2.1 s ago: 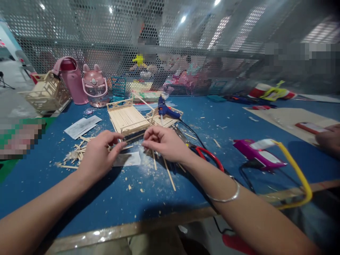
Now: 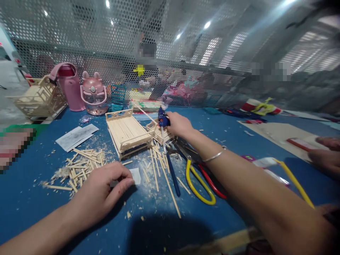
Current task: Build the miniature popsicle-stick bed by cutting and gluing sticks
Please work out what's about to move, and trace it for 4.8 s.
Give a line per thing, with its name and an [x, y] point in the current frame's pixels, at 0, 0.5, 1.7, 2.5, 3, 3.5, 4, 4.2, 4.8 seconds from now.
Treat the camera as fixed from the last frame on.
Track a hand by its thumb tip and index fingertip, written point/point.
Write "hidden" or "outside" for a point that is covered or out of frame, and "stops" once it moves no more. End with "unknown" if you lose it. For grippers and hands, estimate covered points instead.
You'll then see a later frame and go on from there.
blue hot glue gun: [164, 119] [172, 113] [162, 146] [159, 146] [161, 145] [159, 146] [188, 115] [170, 111] [162, 123]
left hand: [130, 179]/[131, 184] [129, 176]/[131, 180] [126, 171]/[125, 182] [128, 172]/[126, 182] [127, 172]/[126, 181] [127, 172]/[127, 181] [122, 164]/[119, 180] [125, 167]/[124, 178] [124, 161]/[122, 177]
right hand: [166, 127]/[166, 118] [170, 116]/[170, 117] [162, 155]/[151, 147] [159, 156]/[149, 145] [161, 155]/[151, 145] [159, 156]/[149, 150] [184, 125]/[184, 116] [173, 118]/[172, 110] [133, 157]/[132, 158]

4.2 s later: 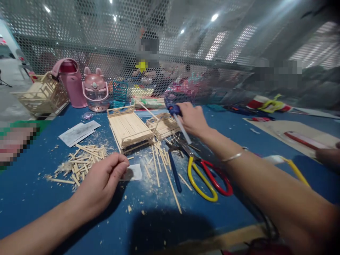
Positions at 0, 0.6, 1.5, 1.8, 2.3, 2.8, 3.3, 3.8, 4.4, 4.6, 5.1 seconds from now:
blue hot glue gun: [173, 108] [164, 119] stops
short wooden stick piece: hidden [127, 158] [126, 149] stops
left hand: [126, 162]/[126, 173] [126, 156]/[124, 172] [122, 151]/[120, 145] [123, 152]/[122, 144] [121, 153]/[122, 146] [120, 153]/[122, 146] [121, 153]/[122, 146] [124, 153]/[122, 145] [123, 153]/[122, 146] [123, 153]/[123, 146] [122, 152]/[121, 143]
right hand: [175, 115]/[175, 107] [135, 152]/[133, 153] [133, 142]/[134, 148] [131, 141]/[132, 147] [130, 140]/[132, 145] [130, 140]/[130, 145] [130, 141]/[130, 145] [133, 140]/[126, 137] [127, 142]/[127, 140] [127, 142]/[128, 141] [139, 135]/[129, 131]

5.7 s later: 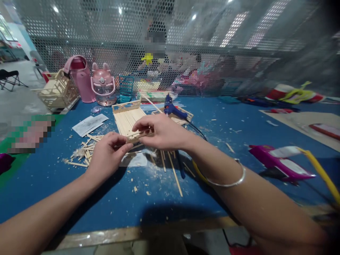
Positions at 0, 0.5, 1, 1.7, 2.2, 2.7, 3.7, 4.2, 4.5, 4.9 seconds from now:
short wooden stick piece: [133, 138] [133, 138] [134, 138] [132, 137] hidden hidden hidden hidden hidden [134, 152]
left hand: [130, 143]/[128, 145] [131, 143]/[130, 145] [132, 143]/[131, 143] [131, 141]/[130, 142] [129, 137]/[127, 137] [128, 138]/[126, 137] [128, 127]/[125, 131] [123, 127]/[121, 131] [125, 140]/[123, 144] [131, 147]/[129, 152]
right hand: [143, 138]/[134, 133] [135, 138]/[133, 137] [136, 139]/[134, 139] [135, 137]/[132, 135] [148, 123]/[137, 113] [162, 154]/[155, 158] [159, 143]/[158, 148] [166, 138]/[168, 150] [165, 135]/[158, 139] [134, 153]/[138, 153]

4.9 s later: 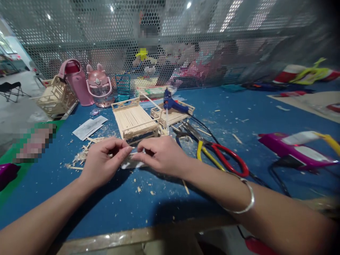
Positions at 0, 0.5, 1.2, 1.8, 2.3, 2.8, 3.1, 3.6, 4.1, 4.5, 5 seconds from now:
short wooden stick piece: [133, 152] [132, 143] [136, 134] [131, 134] hidden hidden hidden [131, 134] [129, 131] [130, 141] hidden
left hand: [130, 147]/[128, 152] [127, 143]/[126, 140] [127, 137]/[119, 122] [127, 135]/[121, 117] [129, 134]/[120, 115] [133, 135]/[128, 129] [131, 134]/[129, 136] [130, 136]/[128, 129] [126, 130]/[120, 123] [125, 131]/[125, 136] [123, 133]/[123, 130]
right hand: [133, 153]/[139, 153] [139, 143]/[138, 146] [145, 132]/[145, 135] [139, 135]/[140, 137] [161, 112]/[159, 114] [157, 120]/[157, 121] [158, 119]/[159, 121] [133, 133]/[135, 135] [132, 131]/[135, 133] [135, 138]/[136, 140] [148, 125]/[142, 123]

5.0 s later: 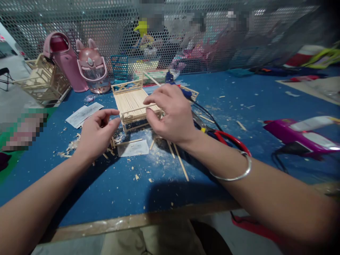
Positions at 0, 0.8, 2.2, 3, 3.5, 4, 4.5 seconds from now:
short wooden stick piece: hidden hidden [127, 125] [135, 116] stops
left hand: [119, 119]/[120, 115] [107, 111]/[113, 103] [126, 120]/[121, 105] [132, 117]/[131, 114] [134, 116]/[132, 112] stops
right hand: [148, 110]/[141, 108] [148, 103]/[152, 114] [131, 122]/[131, 128] [141, 107]/[142, 111] stops

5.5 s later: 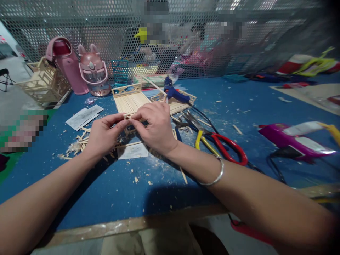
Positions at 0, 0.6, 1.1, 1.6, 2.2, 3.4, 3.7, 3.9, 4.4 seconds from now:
short wooden stick piece: [129, 118] [128, 119] [130, 118] [130, 118] [136, 117] [129, 126] hidden hidden hidden
red-handled scissors: [223, 145] [223, 145] [223, 145] [223, 145] [223, 145] [223, 145] [223, 145] [219, 135] [217, 131]
left hand: [131, 122]/[133, 117] [127, 123]/[131, 118] [131, 118]/[129, 117] [131, 118]/[130, 117] [135, 118]/[134, 115] [131, 130]/[133, 129] [134, 134]/[127, 137] [141, 141]/[134, 143] [136, 131]/[135, 133]
right hand: [131, 118]/[133, 122] [131, 117]/[132, 121] [130, 116]/[134, 120] [132, 118]/[133, 120] [143, 112]/[143, 116] [131, 130]/[131, 130] [198, 106]/[192, 113] [211, 139]/[210, 133] [224, 145]/[217, 132]

